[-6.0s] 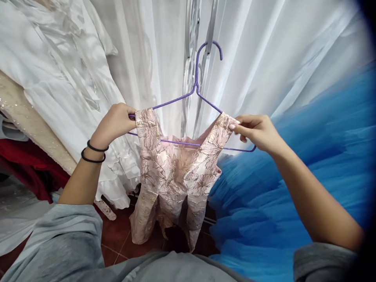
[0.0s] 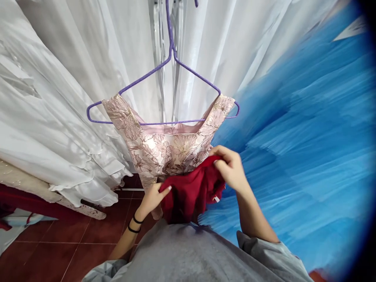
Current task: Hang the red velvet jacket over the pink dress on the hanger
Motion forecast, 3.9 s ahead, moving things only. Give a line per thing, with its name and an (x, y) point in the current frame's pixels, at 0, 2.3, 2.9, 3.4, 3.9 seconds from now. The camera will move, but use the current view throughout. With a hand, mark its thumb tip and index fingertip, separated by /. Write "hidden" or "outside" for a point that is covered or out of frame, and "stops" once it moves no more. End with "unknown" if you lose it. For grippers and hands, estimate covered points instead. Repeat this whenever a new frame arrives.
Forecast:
red velvet jacket: (189, 190) (117, 156) (155, 107) (173, 108) (172, 132)
left hand: (171, 188)/(166, 194) (107, 141)/(112, 141) (53, 91)/(56, 83) (129, 150)/(121, 154) (171, 137)/(161, 146)

